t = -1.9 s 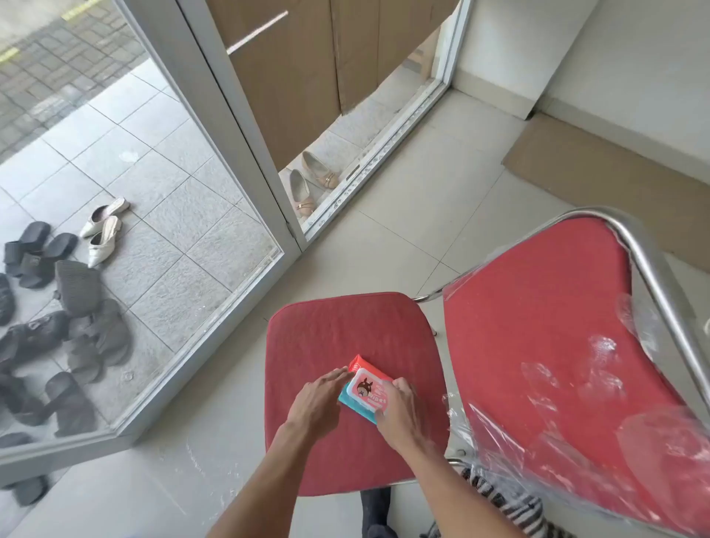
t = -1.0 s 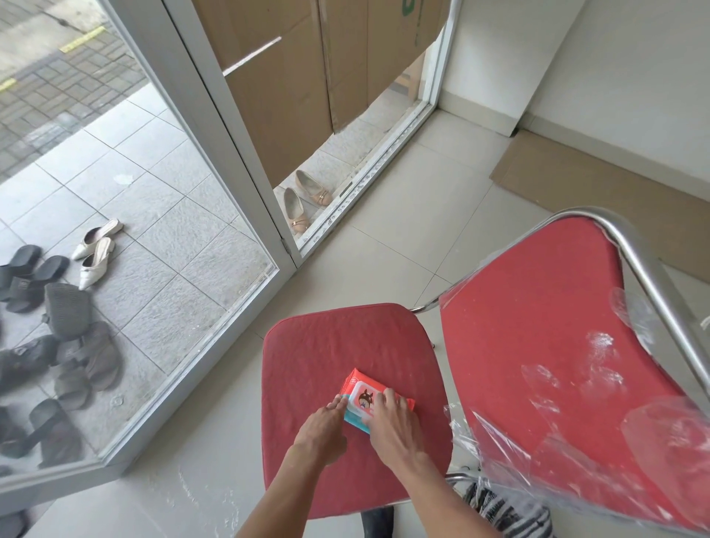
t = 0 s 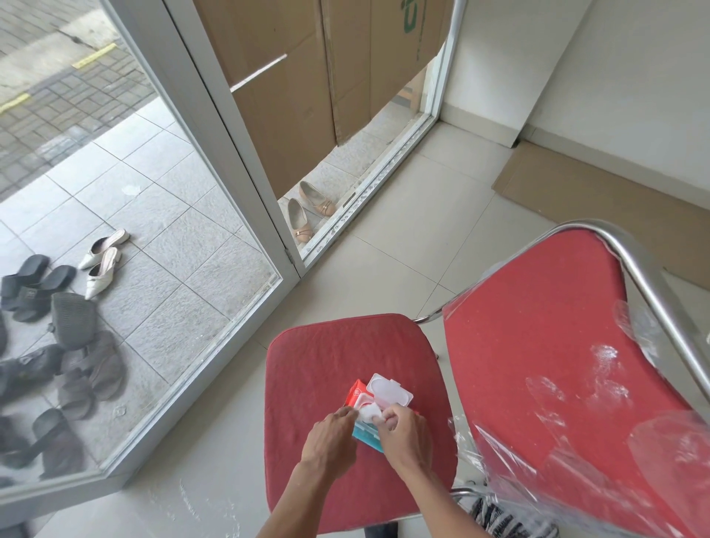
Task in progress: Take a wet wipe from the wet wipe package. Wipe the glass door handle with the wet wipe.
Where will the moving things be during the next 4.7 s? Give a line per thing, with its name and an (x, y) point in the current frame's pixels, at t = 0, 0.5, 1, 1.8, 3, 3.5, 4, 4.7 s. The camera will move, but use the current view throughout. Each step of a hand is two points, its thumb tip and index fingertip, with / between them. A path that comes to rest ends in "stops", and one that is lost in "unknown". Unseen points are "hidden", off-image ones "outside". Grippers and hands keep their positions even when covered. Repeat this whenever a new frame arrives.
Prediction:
red and teal wet wipe package: (372, 416) (373, 417) (375, 417) outside hidden hidden hidden hidden
white wet wipe: (372, 413) (382, 399) (377, 411) (305, 270) hidden hidden hidden hidden
left hand: (345, 432)/(358, 410) (338, 426)/(350, 407) (335, 426)/(349, 405) (111, 380)/(139, 302) unknown
right hand: (374, 414)/(383, 416) (392, 407)/(392, 411) (377, 424)/(378, 418) (262, 342)/(275, 333) unknown

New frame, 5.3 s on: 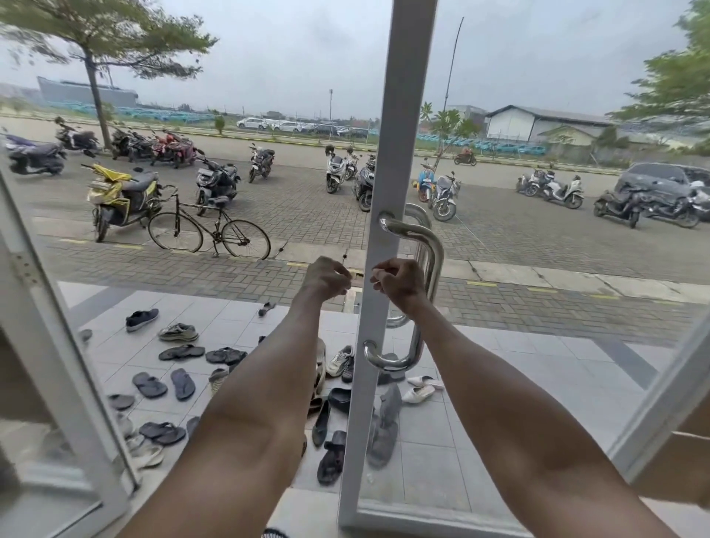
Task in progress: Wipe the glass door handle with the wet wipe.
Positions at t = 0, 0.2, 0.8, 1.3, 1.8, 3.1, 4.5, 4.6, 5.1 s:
white wet wipe: hidden hidden outside outside outside (380, 361) (407, 213) (404, 213) (394, 209)
left hand: (346, 291)/(349, 285) (327, 332)/(329, 326) (284, 510)/(290, 506) outside outside (368, 358)/(369, 359) (386, 222)/(375, 225) (388, 223)/(377, 229) (384, 241)/(370, 239)
right hand: (379, 277)/(374, 278) (357, 316)/(354, 316) (315, 509)/(309, 510) outside outside (388, 371)/(386, 360) (426, 215)/(421, 220) (415, 205)/(416, 207) (379, 233)/(402, 230)

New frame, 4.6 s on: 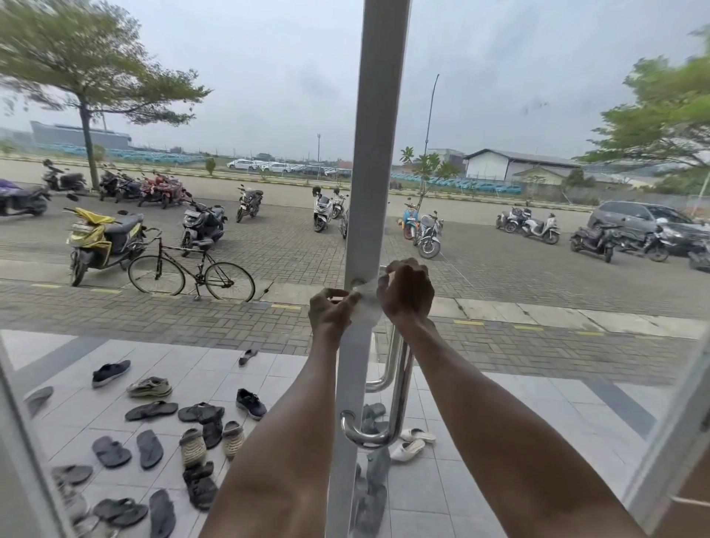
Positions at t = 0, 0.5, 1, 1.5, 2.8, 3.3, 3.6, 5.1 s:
white wet wipe: (369, 298) (358, 294) (359, 293) hidden (366, 294) (369, 293) (380, 302) (414, 320)
left hand: (360, 293)/(349, 297) (356, 310)/(343, 308) (334, 301)/(335, 297) (335, 306)/(338, 299) (348, 286)/(350, 280) (358, 286)/(350, 281) (352, 291)/(346, 285) (362, 286)/(363, 287)
right hand: (386, 276)/(388, 276) (351, 303)/(375, 299) (376, 309)/(373, 282) (356, 297)/(359, 298) (373, 308)/(371, 299) (366, 304)/(370, 293) (383, 307)/(390, 293) (398, 325)/(413, 318)

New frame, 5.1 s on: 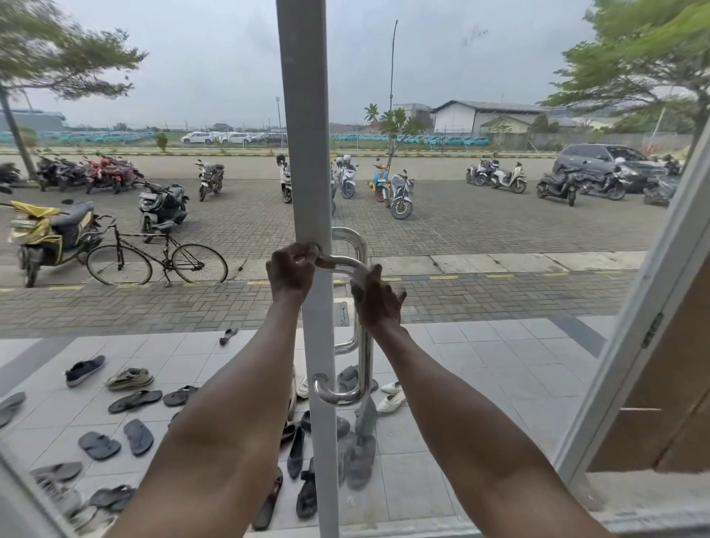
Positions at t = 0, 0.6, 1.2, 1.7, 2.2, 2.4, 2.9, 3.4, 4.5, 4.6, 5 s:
white wet wipe: (361, 276) (352, 267) (352, 267) (363, 297) (362, 273) (360, 272) (362, 306) (361, 271) (364, 353) (364, 372) (364, 332)
left hand: (313, 249)/(314, 249) (312, 248)/(314, 248) (311, 270)/(318, 252) (313, 272)/(314, 251) (303, 289)/(304, 255) (304, 300)/(301, 263) (290, 338)/(312, 287) (301, 343)/(311, 291) (304, 351)/(310, 307) (303, 351)/(310, 306) (308, 347)/(309, 307)
right hand: (355, 284)/(371, 276) (350, 275)/(362, 260) (349, 276)/(357, 265) (354, 300)/(381, 286) (355, 276)/(367, 265) (354, 282)/(374, 263) (356, 310)/(380, 292) (353, 279)/(371, 270) (355, 356)/(370, 352) (354, 374)/(369, 369) (356, 330)/(367, 330)

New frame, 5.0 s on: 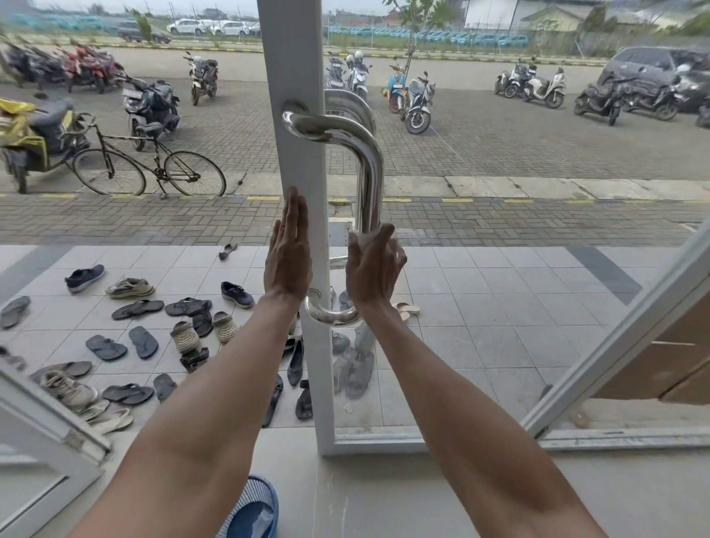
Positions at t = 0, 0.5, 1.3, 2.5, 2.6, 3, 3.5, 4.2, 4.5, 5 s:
white wet wipe: (366, 237) (363, 294) (362, 299) (365, 226) (365, 247) (362, 293) (359, 295) (355, 305) (356, 305) (362, 307)
left hand: (295, 255)/(295, 201) (317, 255)/(296, 201) (304, 257)/(297, 206) (286, 259)/(298, 206) (288, 260)/(297, 206) (288, 266)/(298, 210) (290, 278)/(299, 224) (300, 329)/(313, 302) (333, 343)/(351, 316) (350, 334)/(358, 301)
right hand: (356, 233)/(371, 235) (348, 293)/(357, 297) (339, 296)/(347, 304) (344, 234)/(352, 240) (343, 252)/(352, 258) (339, 295)/(348, 300) (341, 298)/(353, 305) (370, 291)/(364, 308) (377, 294)/(365, 292) (385, 292)/(382, 284)

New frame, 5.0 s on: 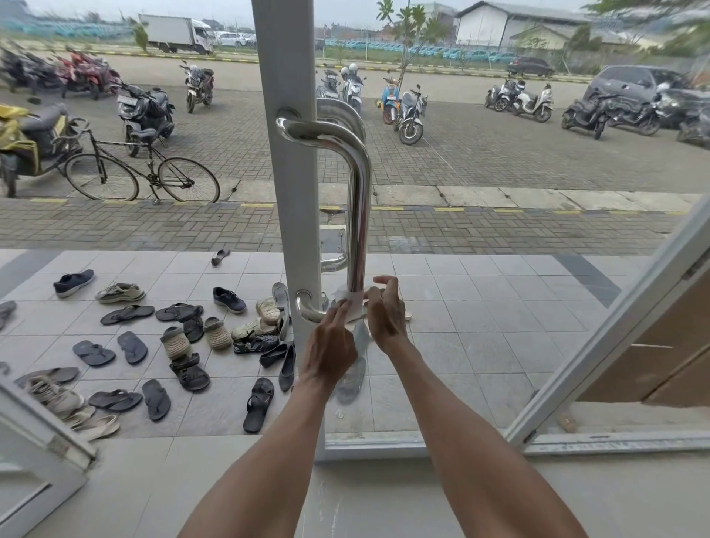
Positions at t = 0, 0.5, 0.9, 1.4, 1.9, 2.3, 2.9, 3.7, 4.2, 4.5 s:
white wet wipe: (352, 306) (349, 303) (345, 314) (331, 325) (325, 321) (325, 317) (329, 330) (319, 304) (316, 313) (307, 304)
left hand: (340, 333)/(348, 301) (360, 314)/(352, 303) (343, 322)/(344, 319) (322, 325)/(325, 306) (306, 324)/(310, 295) (312, 327)/(327, 302) (303, 329)/(318, 293) (317, 329)/(306, 290) (314, 308)/(300, 298) (304, 299)/(295, 312)
right hand: (374, 292)/(371, 284) (379, 253)/(371, 252) (350, 256)/(358, 245) (349, 256)/(358, 244) (354, 282)/(358, 273) (352, 290)/(356, 285) stops

